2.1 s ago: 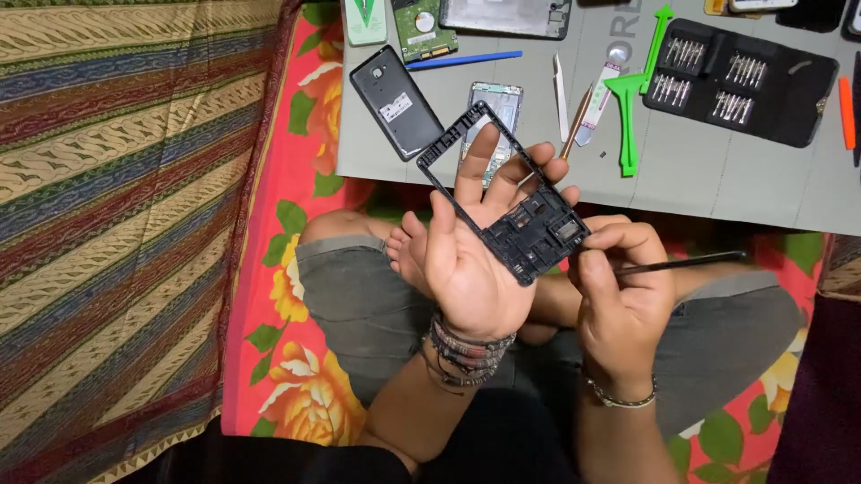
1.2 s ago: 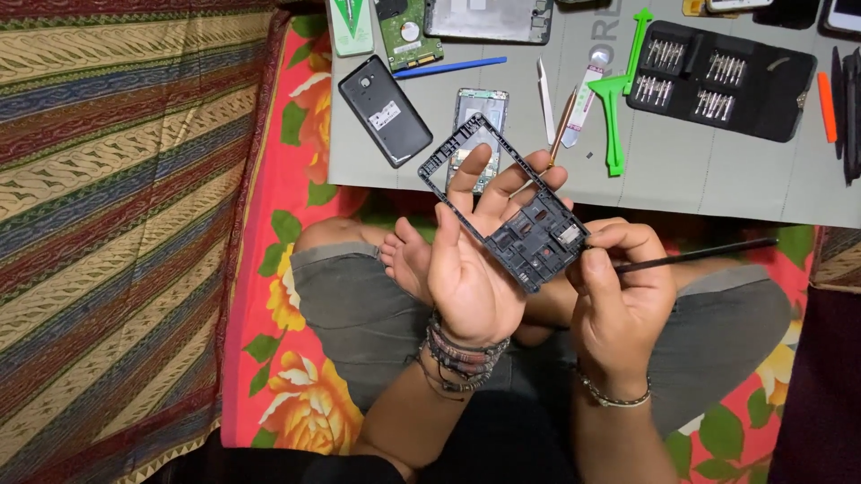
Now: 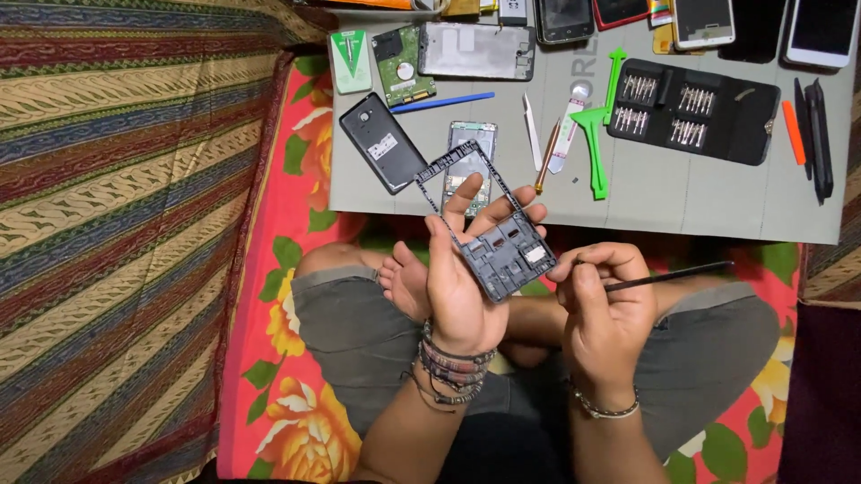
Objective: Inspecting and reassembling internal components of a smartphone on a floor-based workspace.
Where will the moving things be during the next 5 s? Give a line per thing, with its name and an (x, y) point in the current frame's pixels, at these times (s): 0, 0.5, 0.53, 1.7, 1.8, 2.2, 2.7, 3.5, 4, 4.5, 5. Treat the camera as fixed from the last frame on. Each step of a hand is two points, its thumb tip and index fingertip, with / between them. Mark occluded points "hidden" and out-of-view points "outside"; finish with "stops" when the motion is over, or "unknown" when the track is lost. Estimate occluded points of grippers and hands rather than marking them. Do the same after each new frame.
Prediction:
thin dark blue paintbrush: (643, 281) (625, 289) (625, 289) (623, 271) (624, 270) (628, 270) (639, 262) (642, 271) (637, 287) (647, 263) (651, 262)
left hand: (429, 217)/(478, 176) (424, 220)/(497, 179) (425, 220)/(497, 179) (437, 212)/(512, 184) (438, 211)/(513, 183) (441, 218)/(526, 192) (434, 215)/(505, 179) (429, 227)/(492, 179) (419, 226)/(476, 173) stops
right hand: (583, 268)/(587, 258) (566, 271)/(570, 259) (566, 272)/(569, 260) (558, 278)/(552, 265) (559, 278)/(553, 265) (566, 287)/(560, 276) (574, 268)/(565, 262) (574, 273)/(568, 266) (565, 278)/(566, 270) (586, 265)/(571, 265) (586, 268)/(572, 267)

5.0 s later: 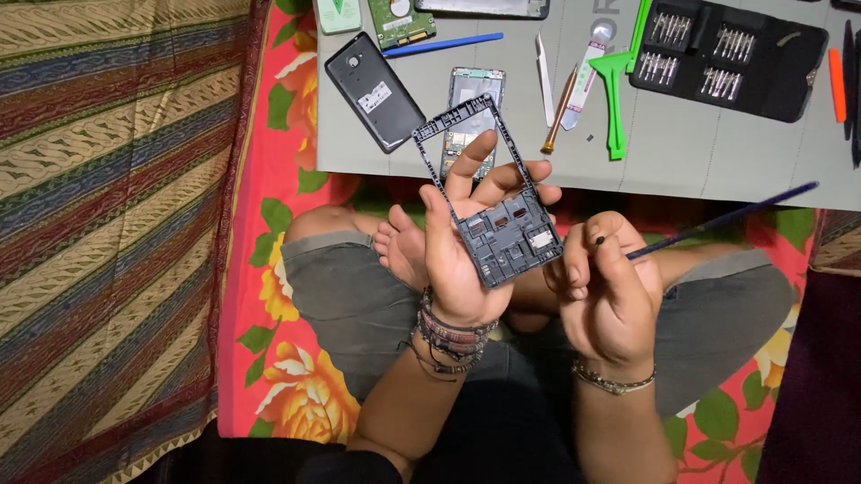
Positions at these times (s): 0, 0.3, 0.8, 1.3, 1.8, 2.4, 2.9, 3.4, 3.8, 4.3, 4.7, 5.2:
black plastic phone midframe: (488, 194) (490, 194) (480, 194) (479, 175) (513, 258) (527, 251) (515, 239) (468, 214) (457, 213) (506, 273) (518, 284) (502, 283)
thin dark blue paintbrush: (686, 235) (678, 266) (686, 251) (684, 233) (704, 198) (719, 153) (681, 161) (609, 156) (572, 175) (574, 199) (562, 201) (545, 203)
tiny black phone component: (599, 241) (588, 249) (598, 239) (594, 224) (614, 197) (659, 143) (632, 154) (569, 177) (533, 204) (546, 223) hidden hidden
left hand: (420, 189)/(489, 134) (420, 189)/(493, 135) (404, 181)/(478, 148) (401, 173)/(447, 195) (474, 191)/(474, 218) (522, 234)/(480, 243) (536, 247)/(516, 242) (487, 221)/(474, 200) (476, 223)/(462, 201) (531, 267)/(526, 253) (527, 273)/(535, 269) (509, 273)/(518, 268)
right hand: (609, 239)/(593, 238) (593, 248)/(591, 243) (605, 237)/(597, 235) (602, 225)/(594, 223) (623, 199)/(619, 200) (676, 153)/(671, 153) (644, 161)/(641, 162) (583, 173)/(577, 179) (546, 202)/(536, 203) (552, 221)/(547, 220) (548, 224)/(541, 229) (536, 225)/(530, 231)

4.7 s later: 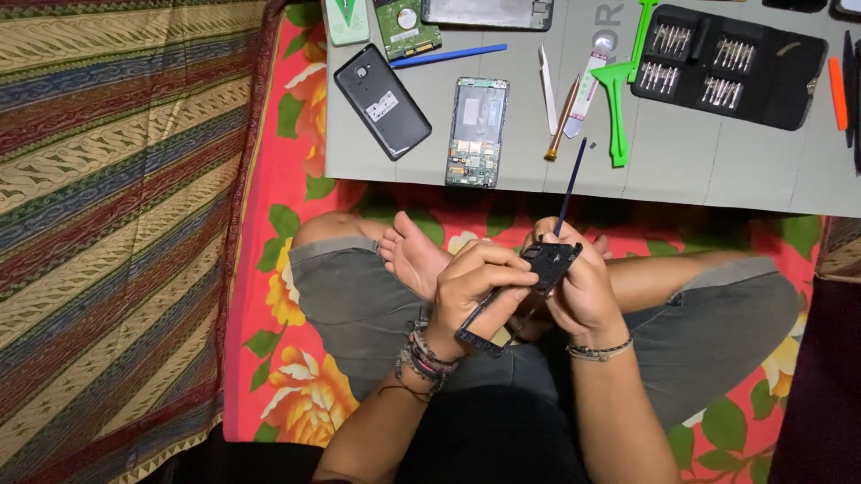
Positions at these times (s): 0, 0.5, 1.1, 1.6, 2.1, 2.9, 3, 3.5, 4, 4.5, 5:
black plastic phone midframe: (519, 293) (504, 292) (494, 279) (484, 262) (475, 260) (443, 178) (436, 179) (442, 170) (451, 161) (456, 162) (541, 201)
thin dark blue paintbrush: (564, 211) (547, 213) (549, 207) (548, 205) (548, 208) (658, 152) (652, 123) (619, 12) (734, 13) (746, 17) (620, 139)
left hand: (528, 283)/(536, 279) (510, 283)/(519, 278) (502, 273)/(506, 267) (496, 267)/(495, 258) (496, 267)/(493, 258) (447, 183)/(445, 161) (437, 183)/(434, 162) (448, 180)/(450, 153) (465, 174)/(464, 149) (471, 175)/(471, 148) (525, 194)/(547, 174)
right hand: (550, 234)/(543, 238) (538, 235)/(532, 240) (535, 230)/(529, 232) (536, 232)/(528, 233) (534, 234)/(525, 237) (638, 157)/(634, 161) (633, 133)/(630, 137) (630, 31)/(636, 27) (690, 44)/(670, 44) (699, 31)/(696, 39) (575, 164)/(575, 185)

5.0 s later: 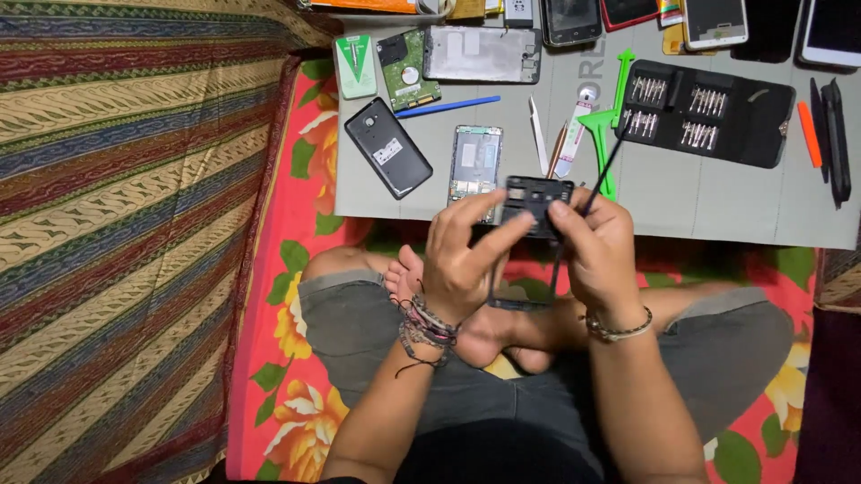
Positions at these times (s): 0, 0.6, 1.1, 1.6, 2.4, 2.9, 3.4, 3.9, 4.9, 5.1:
black plastic phone midframe: (530, 239) (509, 248) (507, 254) (504, 251) (499, 256) (517, 267) (509, 265) (513, 277) (504, 276) (502, 273)
thin dark blue paintbrush: (597, 184) (705, 217) (622, 254) (591, 262) (608, 261) (609, 268) (575, 283) (633, 261) (630, 257) (603, 273)
left hand: (515, 233)/(534, 216) (508, 235)/(507, 249) (497, 235)/(508, 266) (493, 239)/(504, 261) (488, 241)/(497, 271) (505, 246)/(521, 253) (500, 259)/(510, 215) (510, 259)/(529, 243) (501, 257)/(516, 243) (478, 244)/(504, 238)
right hand: (559, 206)/(560, 225) (683, 208)/(596, 214) (565, 215)/(553, 218) (532, 227)/(522, 229) (560, 225)/(548, 225) (561, 229)/(549, 227) (523, 246)/(513, 245) (574, 232)/(563, 232) (573, 234)/(564, 234) (551, 243)/(543, 243)

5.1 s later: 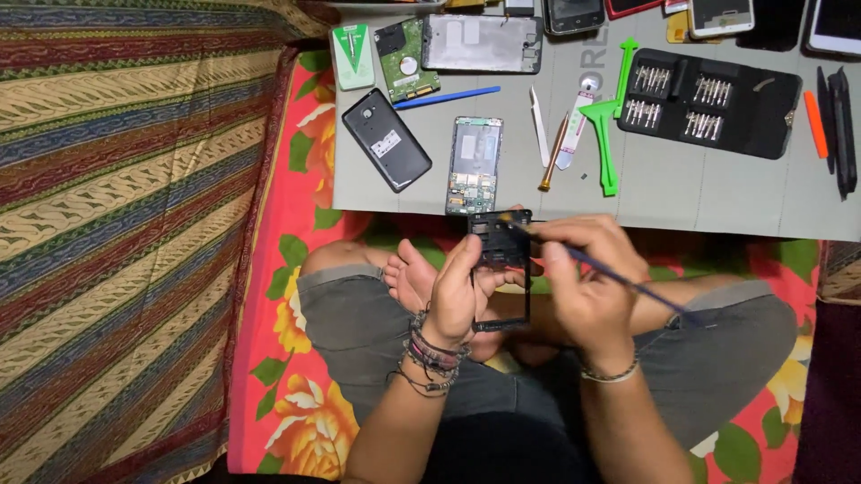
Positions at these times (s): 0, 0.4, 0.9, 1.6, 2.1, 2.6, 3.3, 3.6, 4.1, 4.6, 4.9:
black plastic phone midframe: (500, 268) (500, 267) (488, 261) (475, 250) (484, 251) (487, 249) (490, 243) (498, 246) (504, 235) (499, 237) (496, 239)
thin dark blue paintbrush: (603, 269) (600, 273) (606, 276) (579, 287) (606, 282) (616, 287) (585, 306) (592, 291) (568, 276) (584, 276) (588, 266)
left hand: (477, 237)/(503, 232) (466, 235)/(507, 240) (453, 231)/(510, 247) (423, 217)/(482, 199) (436, 215)/(492, 202) (441, 215)/(499, 197) (444, 208)/(498, 190) (452, 206)/(511, 195) (459, 184)/(522, 193) (450, 185)/(515, 187) (455, 191)/(511, 182)
right hand: (549, 238)/(541, 237) (541, 236)/(538, 235) (551, 233)/(541, 235) (526, 249)/(510, 244) (537, 249)/(523, 246) (549, 245)/(538, 242) (521, 259)/(512, 250) (537, 249)/(527, 238) (526, 229)/(513, 222) (530, 233)/(511, 229) (533, 226)/(524, 221)

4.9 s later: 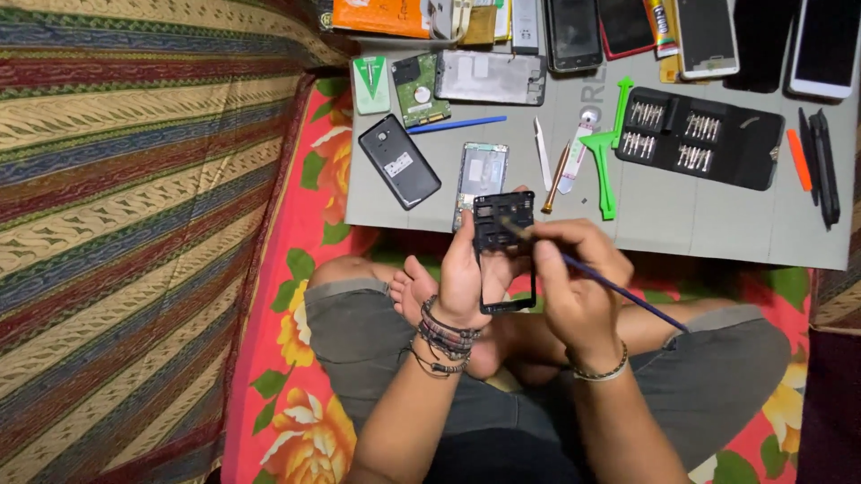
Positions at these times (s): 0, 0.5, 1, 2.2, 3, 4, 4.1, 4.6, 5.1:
black plastic phone midframe: (504, 251) (519, 264) (508, 264) (515, 269) (550, 268) (525, 281) (527, 281) (536, 273) (568, 283)
thin dark blue paintbrush: (593, 276) (638, 261) (605, 295) (604, 301) (629, 270) (638, 335) (642, 335) (645, 356) (658, 311)
left hand: (466, 206)/(519, 199) (486, 217)/(538, 218) (466, 220)/(522, 213) (467, 230)/(509, 217) (586, 307)/(553, 248) (472, 244)/(520, 228) (476, 245)/(521, 225) (501, 274)/(533, 241) (580, 329)/(561, 259)
right hand: (542, 239)/(533, 234) (572, 225)/(559, 218) (545, 246)/(531, 243) (544, 250)/(535, 245) (627, 265)/(613, 256) (580, 282)/(579, 281) (584, 281)/(583, 280) (580, 291)/(582, 278) (625, 297)/(621, 287)

